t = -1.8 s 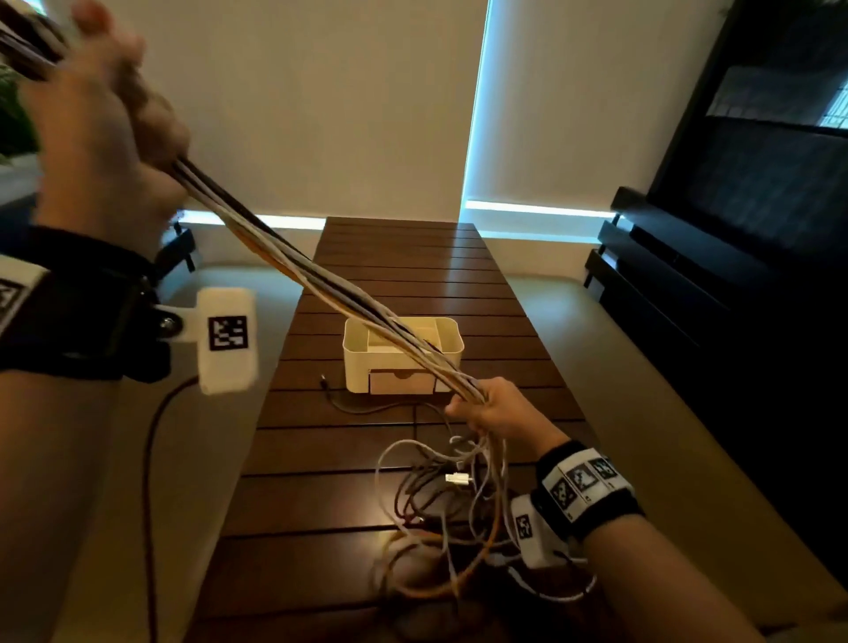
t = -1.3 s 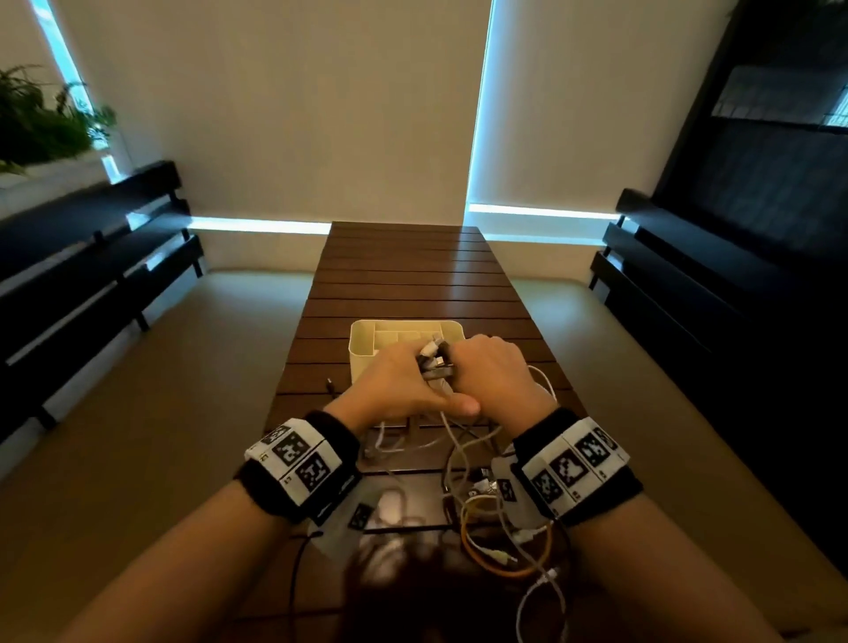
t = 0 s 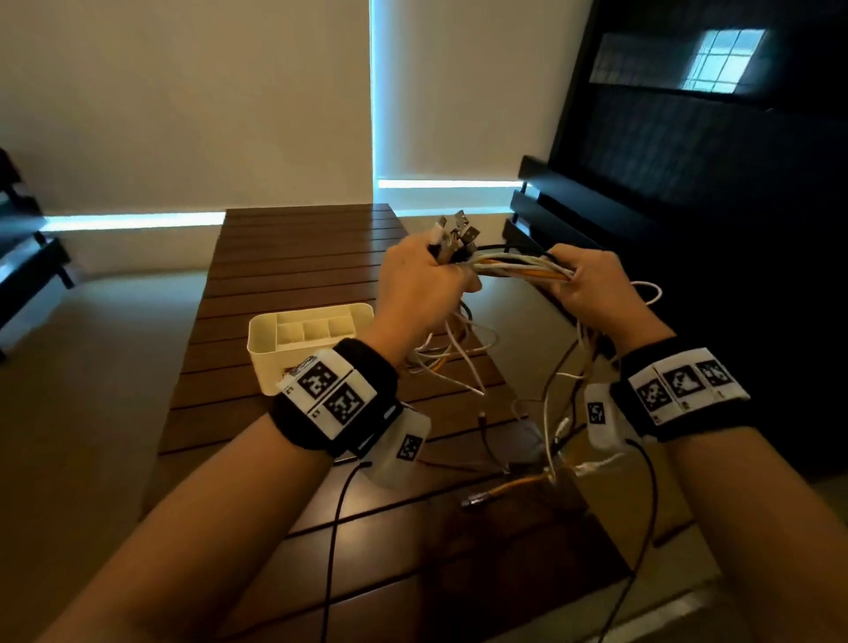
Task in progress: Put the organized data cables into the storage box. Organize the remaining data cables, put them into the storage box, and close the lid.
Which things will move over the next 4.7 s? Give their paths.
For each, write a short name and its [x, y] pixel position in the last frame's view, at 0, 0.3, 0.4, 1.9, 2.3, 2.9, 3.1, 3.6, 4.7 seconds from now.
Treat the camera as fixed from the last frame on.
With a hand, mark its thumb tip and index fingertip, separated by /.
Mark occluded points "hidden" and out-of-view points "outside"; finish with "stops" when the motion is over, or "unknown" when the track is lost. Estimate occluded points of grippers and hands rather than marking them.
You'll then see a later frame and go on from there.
bundle of white, black and orange data cables: [493, 269] [561, 282] [572, 277] [225, 299] [151, 280] [148, 286] [192, 301] [329, 428] [348, 424]
left hand: [477, 279]/[474, 272] [543, 272]/[564, 263] [549, 264]/[568, 250] [131, 247]/[102, 230] unknown
right hand: [528, 275]/[530, 272] [587, 303]/[595, 311] [619, 329]/[620, 328] [461, 443]/[478, 435] [457, 381]/[470, 381] [493, 459]/[493, 410] [488, 459]/[484, 391] [319, 377]/[324, 275] [303, 355]/[318, 375]

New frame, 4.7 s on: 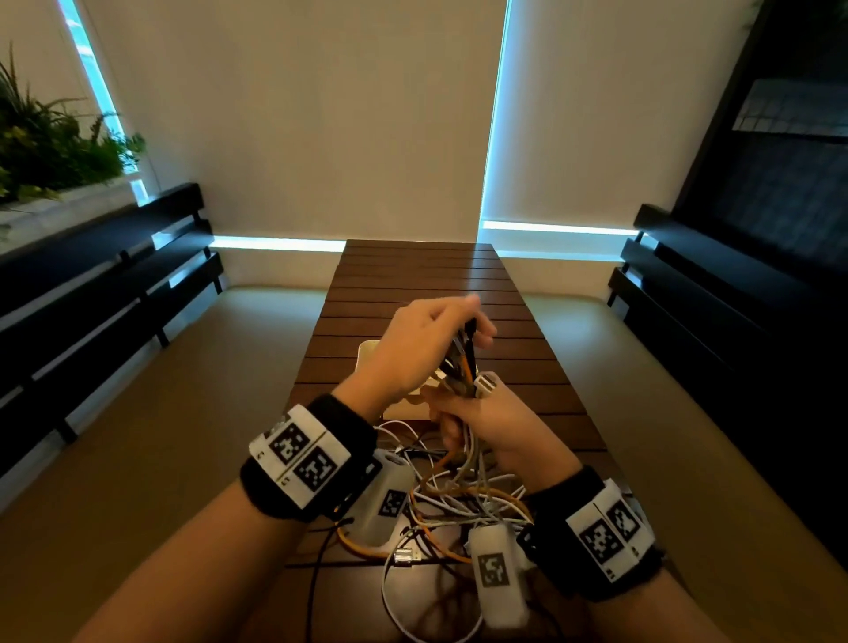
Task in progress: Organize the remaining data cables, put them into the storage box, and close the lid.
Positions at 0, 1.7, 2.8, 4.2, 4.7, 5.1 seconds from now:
bundle of white, black and orange data cables: [457, 471] [461, 481] [450, 476] [457, 496] [449, 498] [446, 484]
left hand: [475, 292]/[495, 334] [466, 309]/[464, 267] [467, 354]/[475, 351] [455, 453]/[541, 371] [478, 448]/[499, 356] [447, 417]/[439, 411]
right hand: [421, 393]/[433, 415] [443, 366]/[447, 377] [434, 391]/[456, 407] [470, 499]/[485, 425] [443, 458]/[435, 451] [443, 405]/[429, 418]

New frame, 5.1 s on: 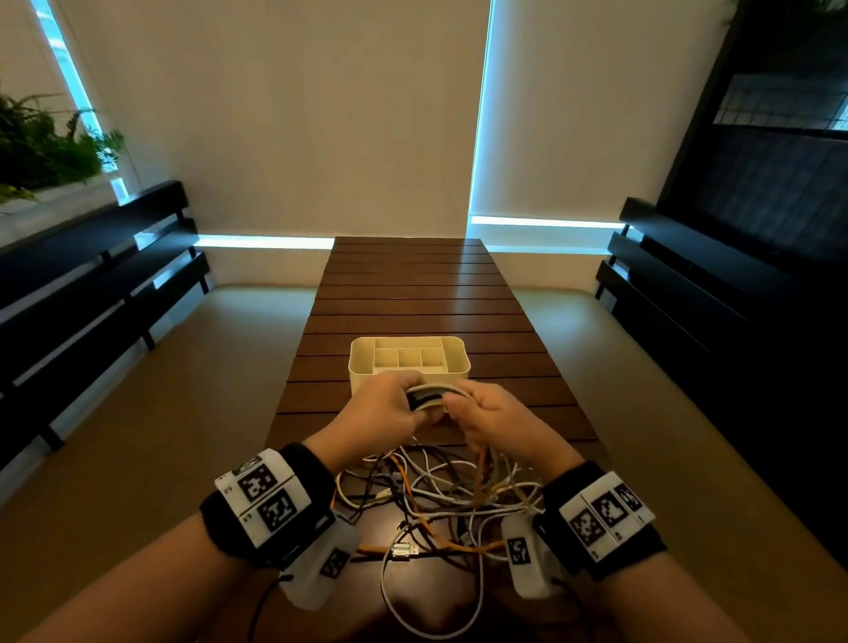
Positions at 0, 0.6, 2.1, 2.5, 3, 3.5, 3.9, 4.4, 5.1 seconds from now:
bundle of white, black and orange data cables: [444, 477] [434, 483] [427, 452] [421, 429] [432, 442] [435, 373] [422, 400] [409, 401] [442, 440]
left hand: [443, 411]/[435, 406] [449, 462]/[450, 341] [447, 352]/[460, 365] [438, 347]/[431, 359] [443, 349]/[422, 370] [370, 277]/[341, 309] [364, 293]/[328, 334] [404, 311]/[368, 341] [438, 373]/[419, 386]
right hand: [439, 400]/[425, 413] [428, 434]/[433, 425] [401, 416]/[406, 387] [378, 434]/[394, 387] [438, 537]/[431, 535] [522, 379]/[510, 390] [502, 397]/[501, 389] [445, 389]/[404, 509] [463, 359]/[443, 368]

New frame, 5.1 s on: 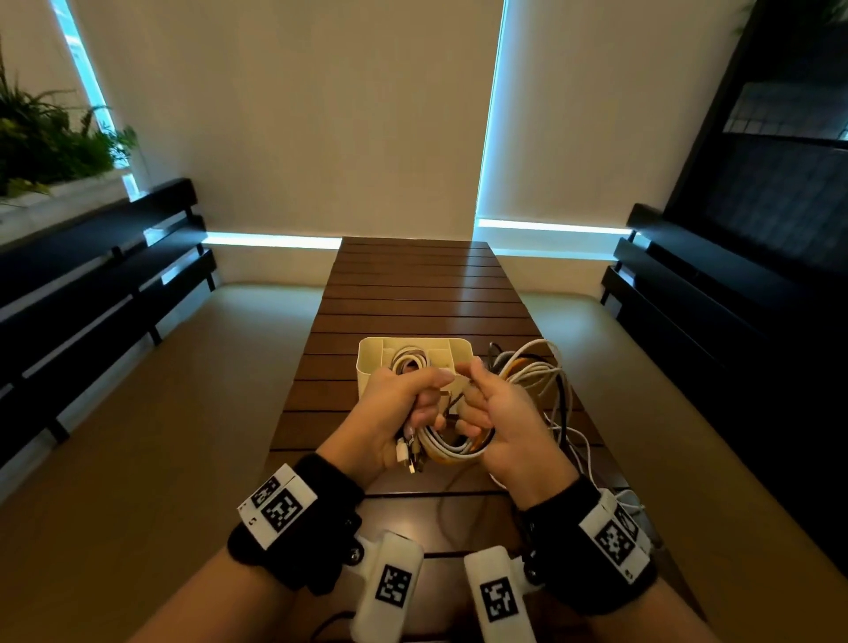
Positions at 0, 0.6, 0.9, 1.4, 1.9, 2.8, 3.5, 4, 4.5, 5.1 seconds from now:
bundle of white, black and orange data cables: [453, 440] [466, 419] [472, 403] [455, 401] [451, 394] [440, 384] [441, 378] [435, 387] [430, 390] [428, 411]
left hand: [451, 374]/[433, 386] [474, 356]/[473, 361] [483, 350]/[473, 357] [503, 427]/[473, 363] [476, 411]/[453, 382] [456, 341]/[449, 349] [458, 341]/[429, 320] [445, 325]/[424, 322] [483, 384]/[464, 355] [435, 336]/[440, 341]
right hand: [474, 360]/[455, 369] [475, 350]/[443, 360] [489, 325]/[438, 354] [465, 335]/[428, 348] [476, 369]/[505, 371] [501, 350]/[468, 382] [462, 372]/[441, 393] [413, 423]/[428, 398] [403, 439]/[419, 424] [420, 506]/[431, 508]

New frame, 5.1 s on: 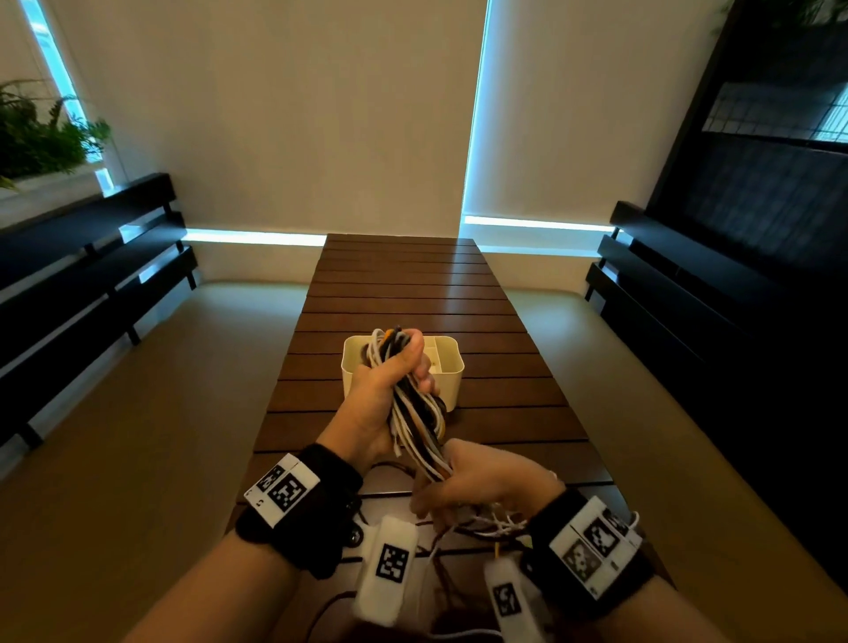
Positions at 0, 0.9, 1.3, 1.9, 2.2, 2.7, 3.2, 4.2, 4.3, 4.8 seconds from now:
bundle of white, black and orange data cables: [413, 411] [424, 443] [424, 452] [419, 470] [416, 472] [387, 441] [412, 430] [416, 413] [417, 422] [506, 422]
left hand: [420, 336]/[425, 340] [461, 412]/[461, 398] [456, 437]/[463, 411] [454, 477]/[460, 444] [452, 475]/[457, 442] [406, 437]/[402, 418] [418, 378]/[429, 393] [454, 414]/[446, 411] [445, 403]/[439, 399] [528, 386]/[526, 398]
right hand: [406, 507]/[417, 509] [439, 395]/[443, 387] [462, 396]/[451, 374] [445, 461]/[425, 395] [446, 455]/[430, 387] [466, 438]/[469, 448] [429, 397]/[421, 412] [425, 526]/[434, 481] [421, 485]/[429, 431] [492, 484]/[492, 488]

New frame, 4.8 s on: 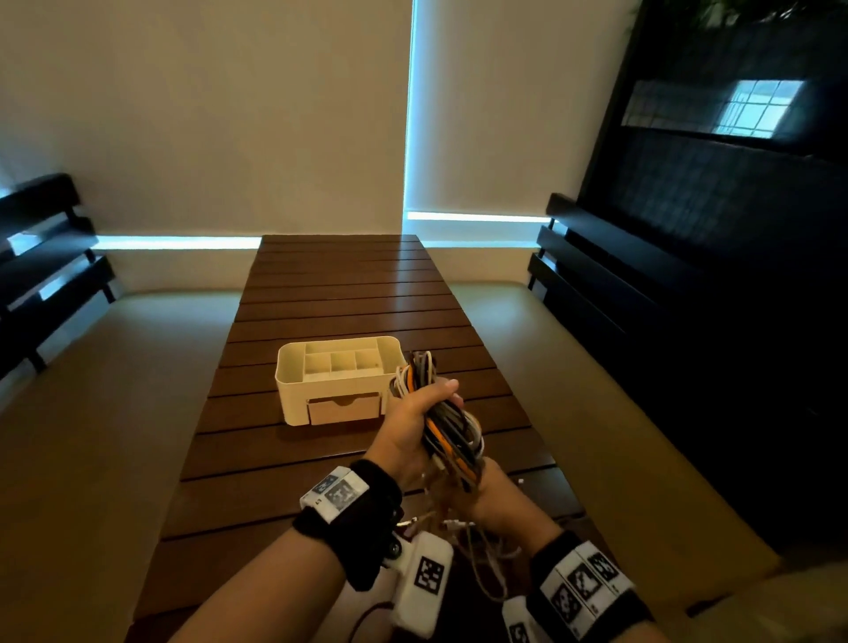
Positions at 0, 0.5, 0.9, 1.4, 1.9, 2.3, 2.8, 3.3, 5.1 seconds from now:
bundle of white, black and orange data cables: [440, 422] [512, 387] [537, 371] [504, 391] [404, 375] [382, 388] [362, 439] [344, 434] [336, 408]
left hand: [459, 383]/[456, 396] [522, 357]/[526, 367] [545, 339]/[545, 346] [534, 363]/[526, 358] [429, 342]/[420, 343] [408, 364]/[388, 337] [394, 421]/[387, 420] [361, 406]/[356, 411] [362, 375]/[353, 367]
right hand: [431, 486]/[430, 490] [564, 396]/[566, 396] [585, 392]/[581, 401] [550, 367]/[550, 376] [454, 467]/[438, 421] [415, 414]/[368, 509] [362, 435]/[342, 440] [373, 419]/[383, 435] unknown

